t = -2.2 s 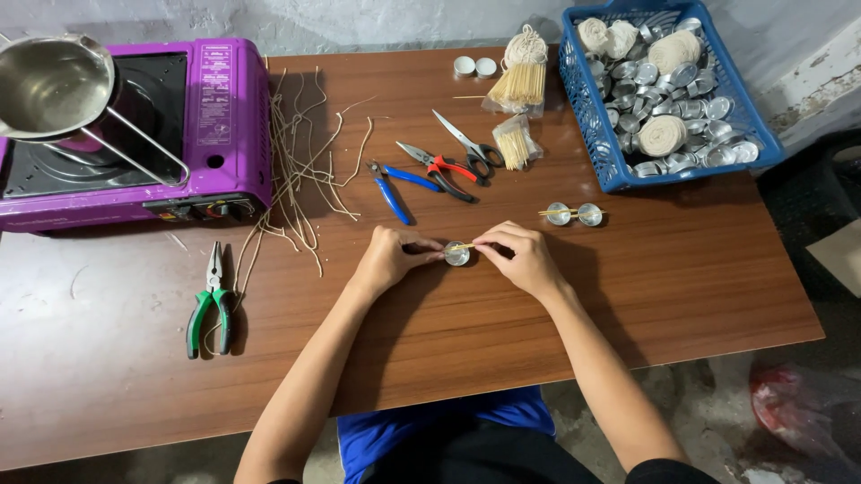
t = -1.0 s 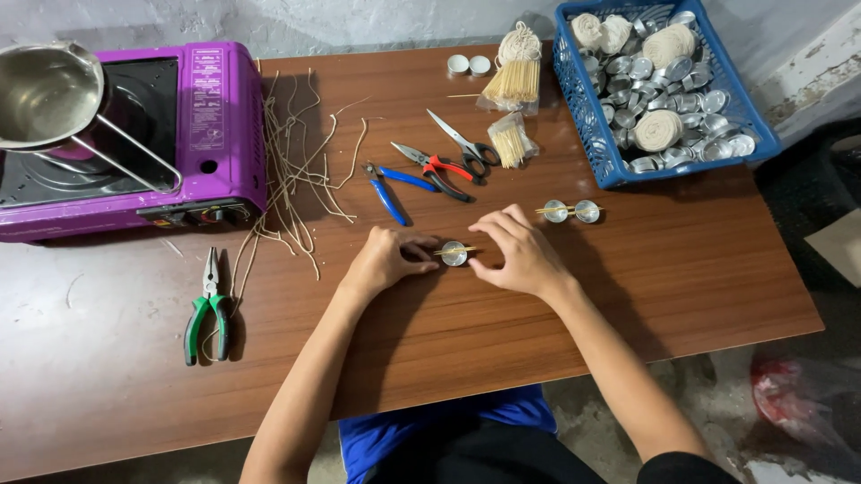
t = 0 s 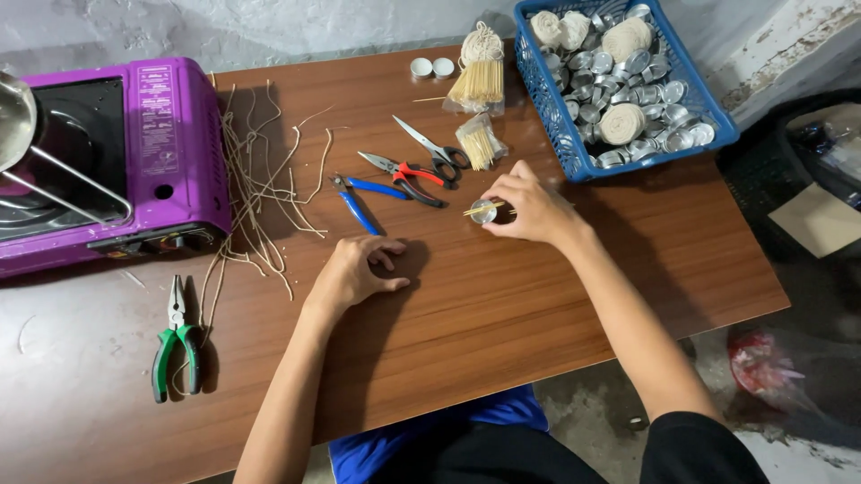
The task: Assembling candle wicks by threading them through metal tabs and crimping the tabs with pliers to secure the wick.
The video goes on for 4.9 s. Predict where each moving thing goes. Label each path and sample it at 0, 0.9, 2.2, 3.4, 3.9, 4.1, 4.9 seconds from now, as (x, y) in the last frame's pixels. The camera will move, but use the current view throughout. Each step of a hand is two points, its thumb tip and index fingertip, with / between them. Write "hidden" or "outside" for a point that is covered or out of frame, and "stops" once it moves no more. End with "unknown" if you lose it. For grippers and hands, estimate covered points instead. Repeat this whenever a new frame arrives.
empty aluminium tealight cup: hidden hidden hidden (595, 66) (414, 260) (399, 277) (394, 280)
left hand: (403, 287)/(399, 250) (405, 288)/(400, 249) (407, 278)/(401, 250) (410, 252)/(406, 246) (383, 236)/(374, 229) (352, 228)/(339, 216) (357, 233)/(344, 228)
right hand: (486, 228)/(488, 200) (496, 230)/(499, 203) (507, 203)/(506, 174) (585, 84)/(602, 40) (416, 281)/(406, 246) (404, 298)/(396, 256) (473, 173)/(481, 173)

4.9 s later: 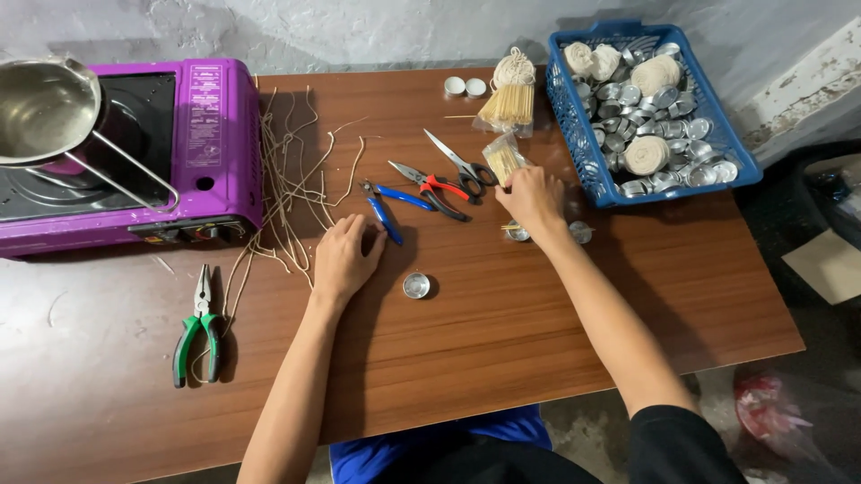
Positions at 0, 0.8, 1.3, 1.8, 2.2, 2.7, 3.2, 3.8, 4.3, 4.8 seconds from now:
wooden toothpick: hidden hidden (498, 203) (455, 245) (455, 245) (455, 245) (455, 245) (455, 245) (455, 245) (441, 250)
wooden toothpick: hidden hidden hidden hidden hidden (514, 180) (525, 188) (456, 244) (456, 244) (443, 249)
left hand: (384, 237)/(372, 231) (386, 238)/(373, 232) (385, 236)/(372, 231) (383, 238)/(372, 231) (384, 238)/(373, 232) (383, 238)/(374, 231) (382, 238)/(372, 230) (381, 237)/(369, 232) (335, 230)/(339, 224) (342, 234)/(332, 231)
right hand: (499, 189)/(506, 190) (519, 187)/(517, 194) (516, 217)/(514, 220) (506, 204)/(509, 204) (511, 191)/(519, 191) (520, 190)/(521, 191) (536, 193)/(531, 201) (476, 257)/(475, 259) (457, 256)/(459, 239) (455, 255)/(456, 251)

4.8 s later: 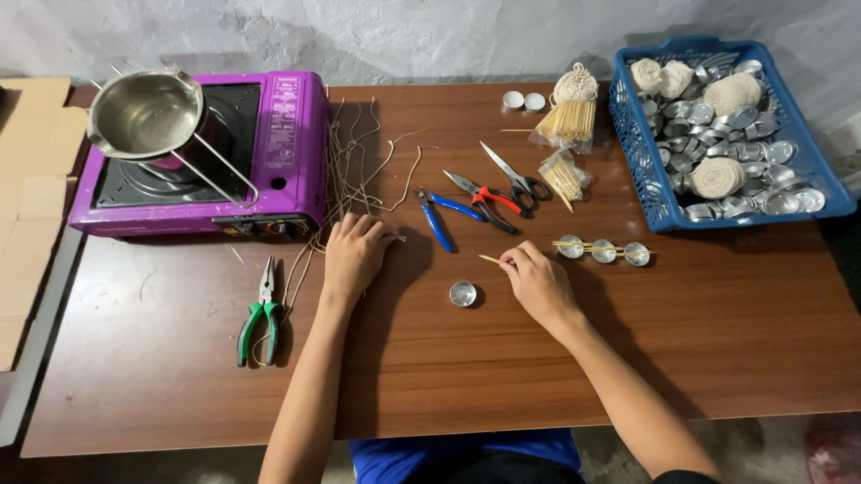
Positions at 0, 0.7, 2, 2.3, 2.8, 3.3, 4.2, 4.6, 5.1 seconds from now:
blue-handled flush cutters: (440, 211) (440, 211) (441, 212) (446, 234) (412, 224) (417, 229) (414, 225) (413, 224) (421, 219)
length of waxed wick string: (396, 238) (400, 241) (378, 213) (381, 215) (388, 212) (389, 212) (388, 212) (389, 211) (395, 209)
left hand: (396, 238)/(387, 235) (396, 243)/(388, 235) (376, 204)/(377, 196) (373, 202)/(368, 186) (383, 208)/(365, 186) (382, 205)/(359, 183) (382, 205)/(359, 183) (380, 207)/(357, 183) (390, 204)/(384, 193)
right hand: (504, 266)/(505, 263) (505, 269)/(508, 265) (440, 231)/(461, 213) (441, 233)/(449, 256) (417, 232)/(422, 242) (419, 233)/(412, 233) (418, 235)/(414, 223) (417, 235)/(411, 221) (419, 224)/(422, 237)

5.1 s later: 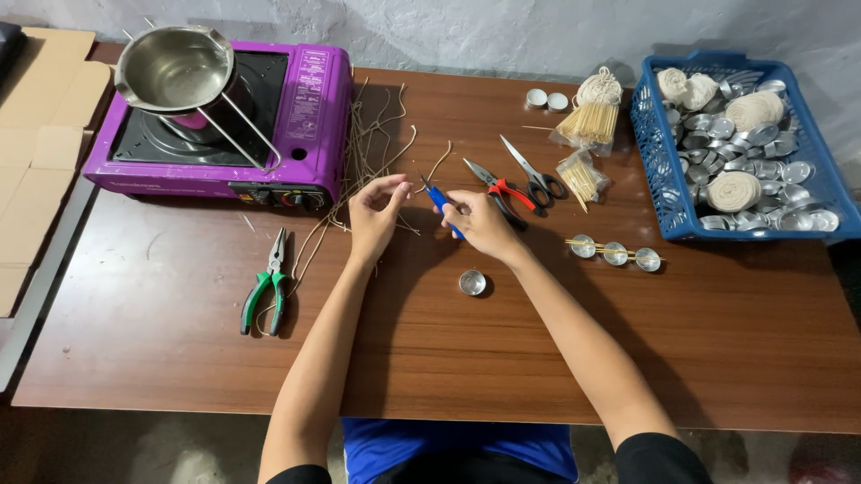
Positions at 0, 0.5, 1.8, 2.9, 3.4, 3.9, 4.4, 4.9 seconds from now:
blue-handled flush cutters: (440, 202) (437, 202) (432, 195) (439, 197) (490, 166) (452, 168) (415, 140) (415, 131)
length of waxed wick string: (414, 190) (414, 191) (414, 190) (395, 181) hidden hidden hidden hidden
left hand: (410, 184)/(405, 172) (411, 182)/(410, 172) (409, 183)/(410, 172) (390, 175)/(391, 172) (393, 183)/(393, 183) (388, 184)/(387, 182) stops
right hand: (438, 207)/(439, 219) (439, 210)/(432, 212) (435, 197)/(440, 217) (445, 182)/(428, 199) (463, 206)/(492, 164) (448, 177)/(453, 167) (415, 146)/(412, 132) (395, 150)/(417, 124)

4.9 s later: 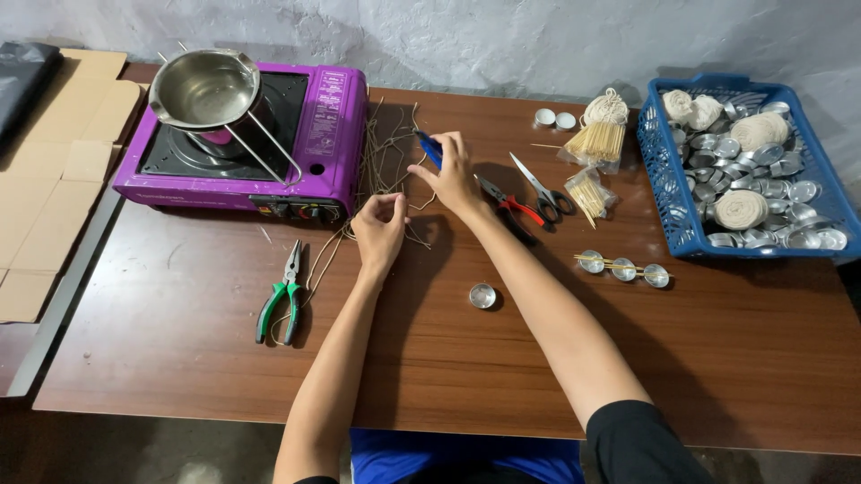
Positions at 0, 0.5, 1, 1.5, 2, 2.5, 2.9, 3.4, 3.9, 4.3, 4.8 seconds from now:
wooden toothpick: (519, 272) (519, 272) (519, 272) (519, 272) (514, 269) (514, 256) (515, 256) (514, 252) stops
wooden toothpick: (520, 271) (520, 271) (520, 271) (520, 271) (515, 268) (515, 255) (516, 255) (515, 250) stops
blue-handled flush cutters: (430, 148) (471, 197) (456, 206) (467, 207) stops
length of waxed wick string: hidden hidden hidden hidden (465, 230) (501, 250) (505, 254) (506, 250) hidden hidden hidden
left hand: (402, 198)/(400, 195) (404, 197)/(403, 196) (415, 196)/(411, 192) (431, 202)/(430, 201) (473, 230)/(469, 225) (499, 249)/(502, 244) (502, 249)/(504, 246) (503, 248)/(504, 245) (511, 253)/(512, 251) (505, 251)/(506, 253) (504, 251)/(504, 249)
right hand: (410, 166)/(432, 141) (468, 218)/(483, 193) (445, 219)/(471, 207) (528, 270)/(530, 264) (522, 280)/(529, 281) (508, 267)/(511, 263) (510, 261)/(511, 253) (514, 257)/(513, 250) stops

